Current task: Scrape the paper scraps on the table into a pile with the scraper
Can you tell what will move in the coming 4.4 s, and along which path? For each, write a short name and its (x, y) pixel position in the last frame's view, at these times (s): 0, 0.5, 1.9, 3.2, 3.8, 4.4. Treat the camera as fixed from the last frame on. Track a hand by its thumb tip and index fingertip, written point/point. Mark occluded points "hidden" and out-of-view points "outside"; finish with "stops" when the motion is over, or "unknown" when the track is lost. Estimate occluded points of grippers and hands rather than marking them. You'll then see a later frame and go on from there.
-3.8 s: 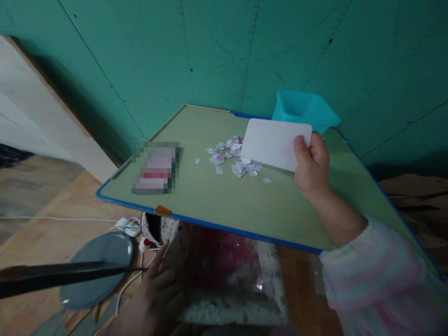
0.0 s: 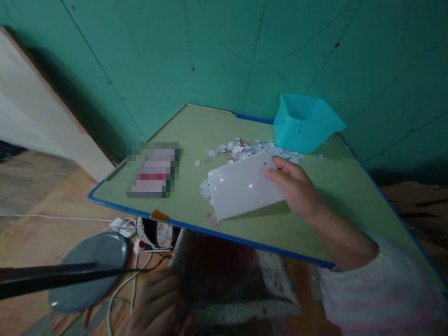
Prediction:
white plastic scraper: (246, 186) (244, 185) (261, 168) (257, 177) (241, 188) (235, 199)
speckled rectangular trash bin: (231, 278) (232, 277) (236, 278) (236, 280) (242, 284) (252, 288)
left hand: (185, 302)/(189, 318) (187, 302)/(192, 315) (188, 301)/(195, 315) (192, 301)/(196, 318) (192, 313)/(194, 324) (201, 313)/(201, 331)
right hand: (264, 173)/(264, 177) (263, 173)/(264, 178) (281, 160)/(278, 160) (275, 166)/(270, 166) (260, 191)/(258, 177) (259, 204)/(251, 190)

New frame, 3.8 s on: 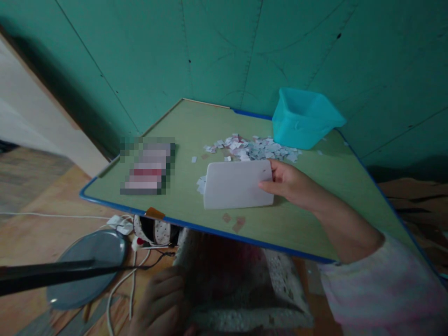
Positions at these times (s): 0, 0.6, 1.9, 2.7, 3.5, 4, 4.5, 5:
white plastic scraper: (239, 185) (233, 196) (235, 206) (232, 218) (257, 161) (257, 160) (249, 163) (262, 170)
speckled rectangular trash bin: (239, 280) (249, 284) (252, 283) (256, 279) (246, 274) (245, 274) stops
left hand: (188, 310)/(191, 321) (197, 309)/(198, 327) (208, 307)/(207, 312) (207, 294)/(211, 301) (199, 291)/(208, 304) (197, 293)/(206, 308) (199, 290)/(207, 305) (199, 295)/(207, 308)
right hand: (258, 188)/(256, 174) (257, 201)/(249, 186) (259, 215)/(248, 203) (260, 225)/(250, 215) (276, 152)/(273, 152) (274, 153)/(272, 151) (269, 156)/(265, 152) (276, 155)/(275, 154)

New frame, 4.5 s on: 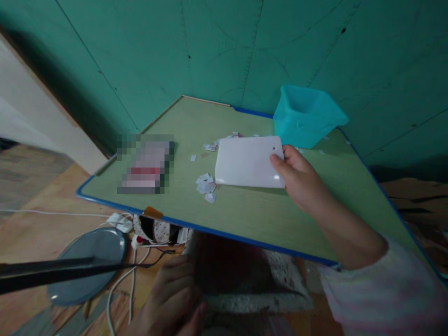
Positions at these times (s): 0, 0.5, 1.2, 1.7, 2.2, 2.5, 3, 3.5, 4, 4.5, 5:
white plastic scraper: (250, 161) (262, 169) (258, 173) (250, 179) (244, 185) (254, 154) (259, 164) (273, 154) (281, 150) (269, 155) (276, 153)
pile of paper scraps: (214, 146) (214, 146) (214, 146) (214, 146) (214, 146) (214, 146) (218, 164) (231, 158) (237, 155) (230, 156) (235, 155)
speckled rectangular trash bin: (242, 273) (242, 274) (242, 276) (236, 277) (231, 279) stops
left hand: (198, 291)/(205, 306) (198, 296)/(206, 310) (193, 298)/(201, 312) unknown
right hand: (270, 155)/(266, 151) (277, 154)/(276, 152) (273, 161)/(274, 162) (264, 165)/(266, 167) (259, 170)/(259, 171) (269, 156)/(270, 148) (277, 159)/(279, 158) (291, 151)/(294, 151) (297, 149)/(299, 148) (287, 151)/(288, 150) (294, 151)/(294, 149)

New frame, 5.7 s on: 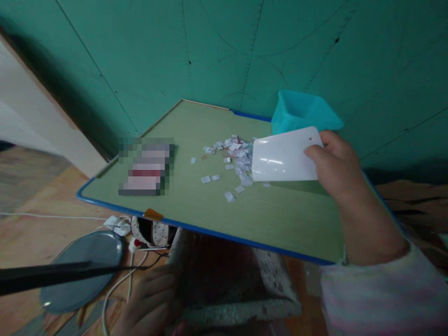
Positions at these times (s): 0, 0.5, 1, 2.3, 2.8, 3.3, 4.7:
white plastic scraper: (287, 156) (272, 174) (283, 161) (285, 162) (283, 160) (282, 166) (273, 166)
pile of paper scraps: (241, 160) (241, 151) (241, 157) (241, 158) (241, 158) (240, 159) (234, 152)
left hand: (204, 326)/(192, 316) (182, 311)/(190, 312) (183, 312)/(192, 314) unknown
right hand: (308, 148)/(308, 151) (287, 160)/(284, 158) (301, 151)/(297, 150) (302, 151)/(298, 149) (300, 152)/(296, 149) (299, 155)/(293, 152) (292, 156)/(289, 152)

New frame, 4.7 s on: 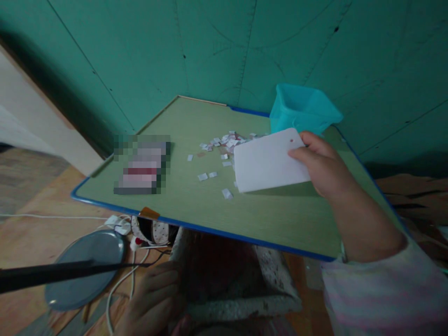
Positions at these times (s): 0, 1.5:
white plastic scraper: (271, 161) (254, 159)
pile of paper scraps: (230, 147) (218, 144)
right hand: (289, 150)/(287, 147) (269, 157)/(269, 152)

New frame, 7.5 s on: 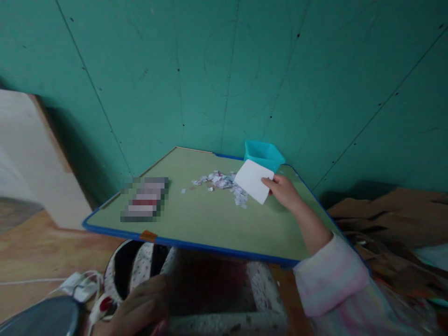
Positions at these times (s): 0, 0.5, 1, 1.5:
white plastic scraper: (254, 180) (245, 164) (229, 179) (228, 183)
pile of paper scraps: (227, 183) (232, 182) (232, 188) (235, 195)
right hand: (262, 179)/(263, 187) (257, 173)/(254, 172) (240, 179)/(236, 177) (240, 183)/(237, 180)

